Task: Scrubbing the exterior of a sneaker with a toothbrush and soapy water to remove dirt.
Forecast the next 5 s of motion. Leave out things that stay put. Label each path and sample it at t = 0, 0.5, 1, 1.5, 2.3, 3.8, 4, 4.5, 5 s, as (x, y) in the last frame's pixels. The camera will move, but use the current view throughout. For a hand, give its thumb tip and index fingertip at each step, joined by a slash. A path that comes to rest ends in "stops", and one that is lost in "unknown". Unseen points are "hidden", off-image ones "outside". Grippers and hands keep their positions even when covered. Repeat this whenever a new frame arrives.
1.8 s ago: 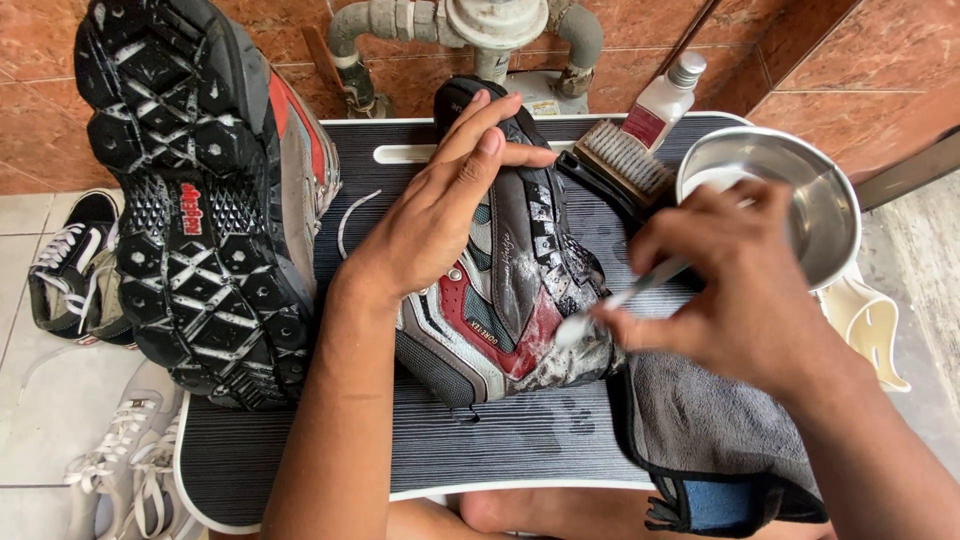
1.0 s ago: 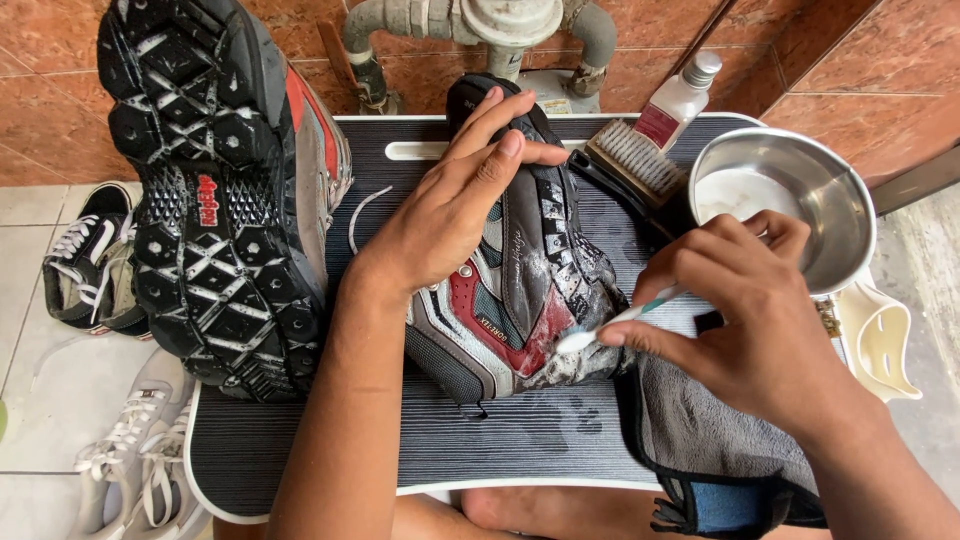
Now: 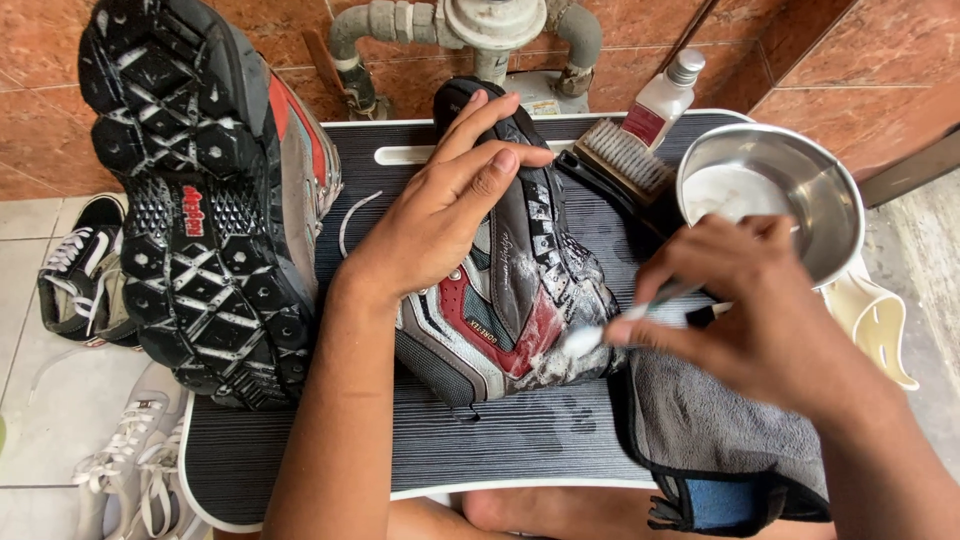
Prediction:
white and teal toothbrush: (663, 297) (662, 277) (675, 296) (679, 326) (664, 357) (666, 251) (685, 238) (649, 266) (651, 184)
left hand: (511, 161)/(555, 159) (511, 159)/(556, 158) (514, 161)/(555, 160) (514, 164)/(555, 160) (518, 168)/(554, 162) (530, 179)/(554, 164) (532, 178)/(556, 163) (500, 144)/(556, 156) (476, 130)/(541, 132)
right hand: (609, 352)/(635, 322) (601, 334)/(637, 303) (614, 357)/(647, 326) (626, 382)/(646, 354) (601, 397)/(632, 369) (590, 277)/(637, 268) (608, 245)/(653, 237) (577, 288)/(621, 272) (580, 187)/(600, 185)

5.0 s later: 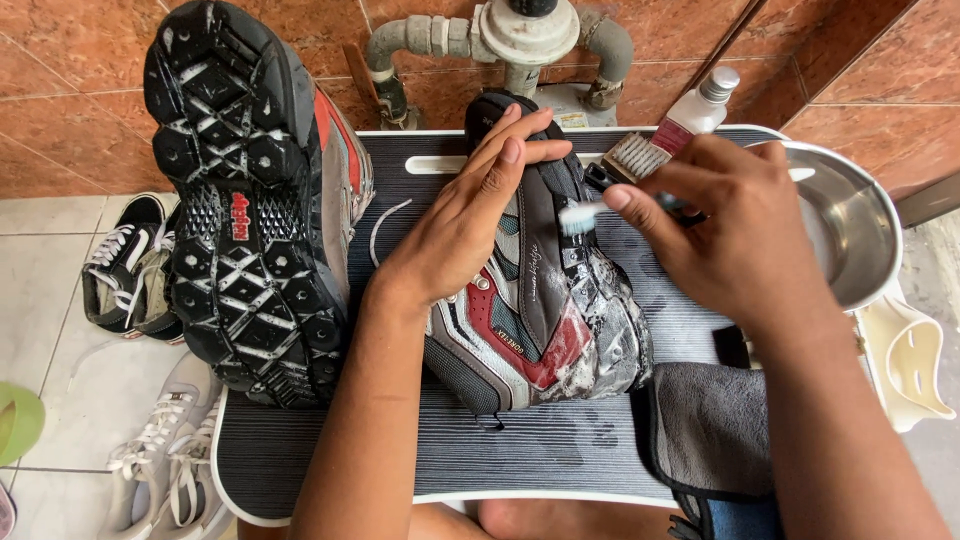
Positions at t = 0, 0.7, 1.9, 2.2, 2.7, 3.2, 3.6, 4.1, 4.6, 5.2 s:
white and teal toothbrush: (682, 201) (675, 219) (698, 209) (678, 228) (662, 266) (632, 290) (645, 264) (635, 261) (626, 281) (659, 258)
right hand: (610, 202)/(630, 201) (595, 245)/(648, 230) (604, 219)/(661, 212) (597, 257)/(650, 241) (578, 335)/(638, 288) (543, 348)/(609, 312) (547, 305)/(617, 243) (545, 304)/(630, 270) (536, 351)/(609, 291) (560, 316)/(646, 260)

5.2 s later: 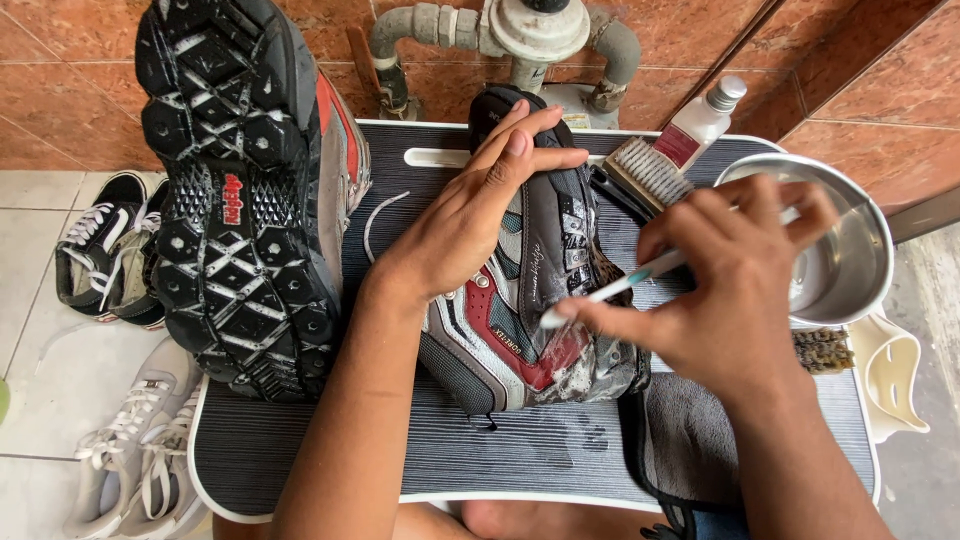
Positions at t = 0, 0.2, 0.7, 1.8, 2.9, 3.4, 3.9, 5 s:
white and teal toothbrush: (662, 264) (629, 300) (637, 303) (673, 222) (676, 187) (638, 138) (626, 249) (821, 262)
left hand: (524, 141)/(588, 159) (521, 139)/(589, 156) (554, 216)/(589, 159) (517, 176)/(496, 111) (519, 179)/(555, 125) (507, 182)/(536, 113) (507, 181)/(536, 115) (564, 220)/(534, 113)
right hand: (560, 318)/(648, 266) (547, 378)/(611, 307) (556, 381)/(625, 311) (577, 246)/(661, 219) (598, 196)/(664, 178) (547, 131)/(620, 137) (539, 299)/(621, 268) (799, 257)/(823, 259)

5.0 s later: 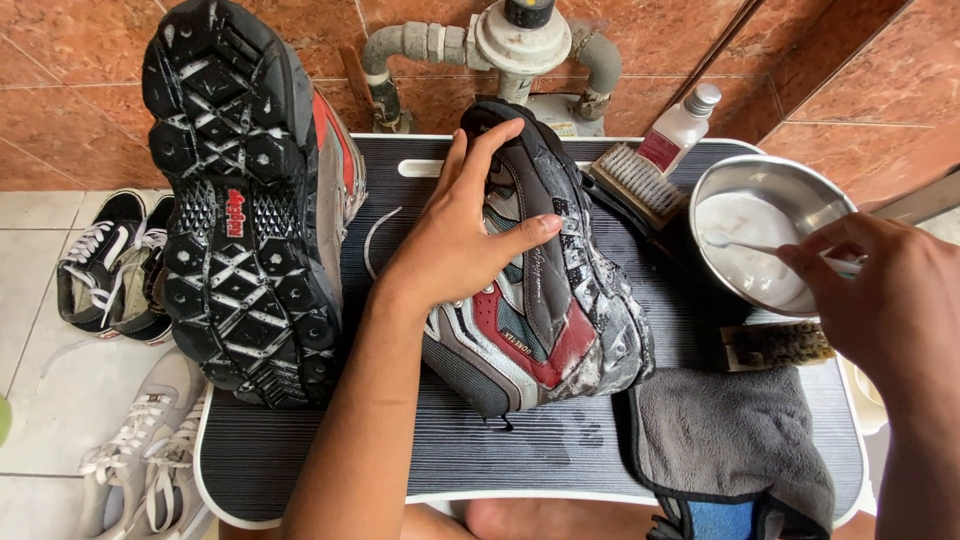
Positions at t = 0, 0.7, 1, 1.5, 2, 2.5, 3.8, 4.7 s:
white and teal toothbrush: (802, 256) (816, 288) (818, 297) (682, 348) (635, 285) (611, 271) (665, 260) (665, 264)
left hand: (554, 222)/(521, 123) (559, 210)/(465, 123) (560, 207)/(468, 117) (573, 257)/(584, 179) (551, 197)/(578, 168) (545, 188)/(577, 168) (532, 167)/(547, 134) (523, 172)/(454, 139)
right hand: (781, 252)/(804, 253) (807, 281)/(821, 291) (816, 288)/(832, 298) (604, 370)/(681, 357) (557, 335)/(630, 289) (527, 322)/(605, 277) (594, 280)/(655, 265) (610, 274)/(649, 266)

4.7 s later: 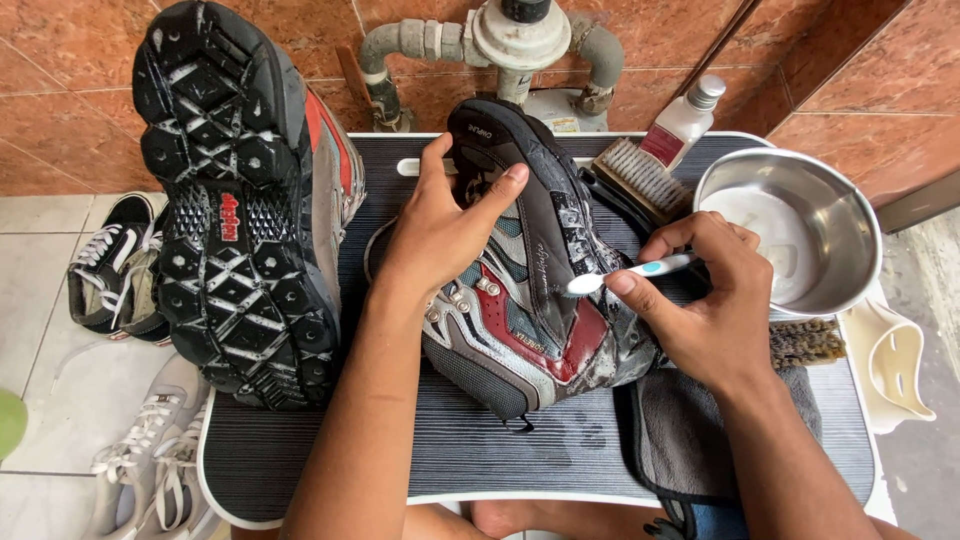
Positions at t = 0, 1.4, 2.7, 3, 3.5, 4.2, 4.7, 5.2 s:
white and teal toothbrush: (665, 264) (684, 272) (681, 278) (657, 255) (657, 267) (741, 303) (711, 299) (696, 272)
left hand: (517, 171)/(449, 139) (531, 175)/(438, 131) (531, 174)/(442, 131) (530, 175)/(441, 132) (525, 169)/(441, 130) (530, 171)/(442, 131) (534, 179)/(521, 103) (536, 187)/(573, 150)
right hand: (607, 275)/(648, 265) (597, 316)/(670, 276) (599, 314)/(677, 272) (568, 307)/(644, 252) (570, 333)/(640, 284) (661, 350)/(726, 315) (628, 345)/(689, 312) (606, 318)/(672, 285)

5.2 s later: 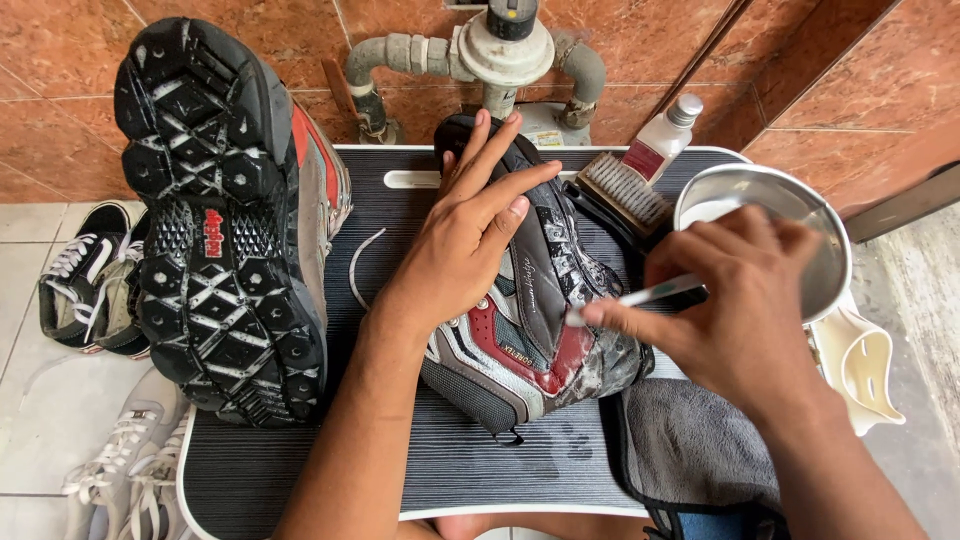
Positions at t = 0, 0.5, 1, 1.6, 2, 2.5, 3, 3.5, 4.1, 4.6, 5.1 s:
white and teal toothbrush: (677, 285) (682, 290) (721, 306) (712, 348) (712, 364) (667, 360) (663, 312) (627, 309) (611, 258) (629, 244) (654, 263)
right hand: (591, 331)/(654, 297) (607, 331)/(661, 304) (639, 330)/(698, 318) (631, 398)/(695, 347) (633, 408)/(699, 362) (575, 423)/(650, 367) (587, 368)/(664, 317) (559, 386)/(617, 323) (533, 325)/(599, 272) (537, 304)/(614, 262) (563, 301)/(641, 268)

